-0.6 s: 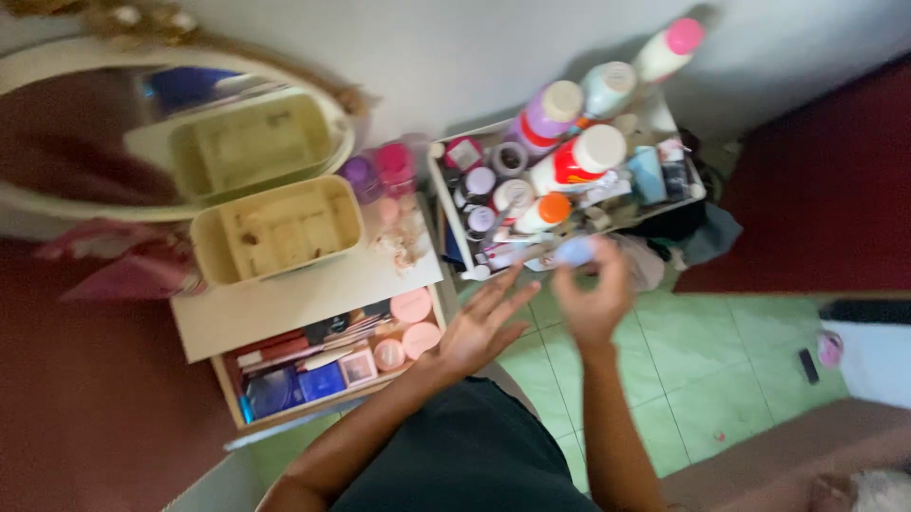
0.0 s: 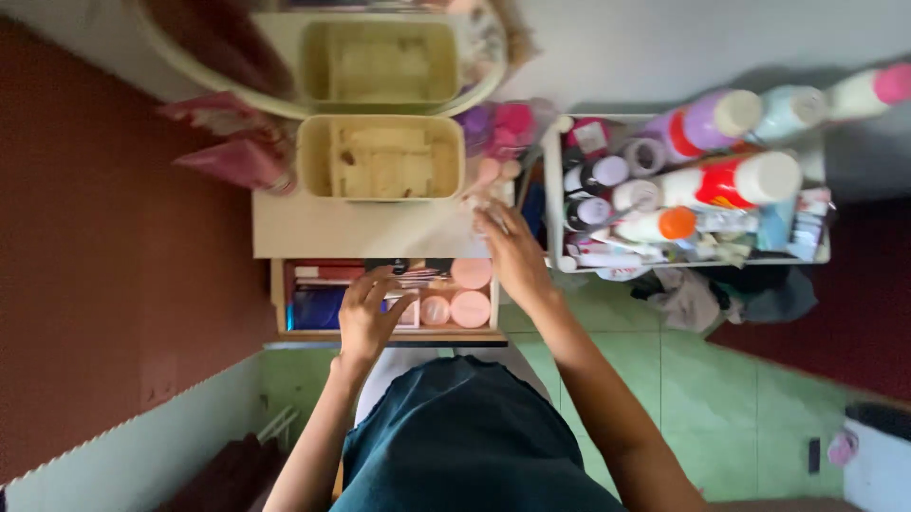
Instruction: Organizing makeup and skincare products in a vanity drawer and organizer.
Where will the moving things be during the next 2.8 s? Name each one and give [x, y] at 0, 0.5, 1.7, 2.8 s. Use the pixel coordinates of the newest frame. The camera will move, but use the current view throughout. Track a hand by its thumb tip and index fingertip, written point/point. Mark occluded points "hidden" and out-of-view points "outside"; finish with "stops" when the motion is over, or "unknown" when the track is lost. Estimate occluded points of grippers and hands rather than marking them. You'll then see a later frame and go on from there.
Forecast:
left hand: [411, 295]/[394, 284] [328, 327]/[304, 320] [287, 326]/[287, 326] [350, 352]/[301, 315]
right hand: [488, 237]/[476, 211] [470, 278]/[482, 274] [490, 345]/[500, 341] [435, 333]/[467, 294]

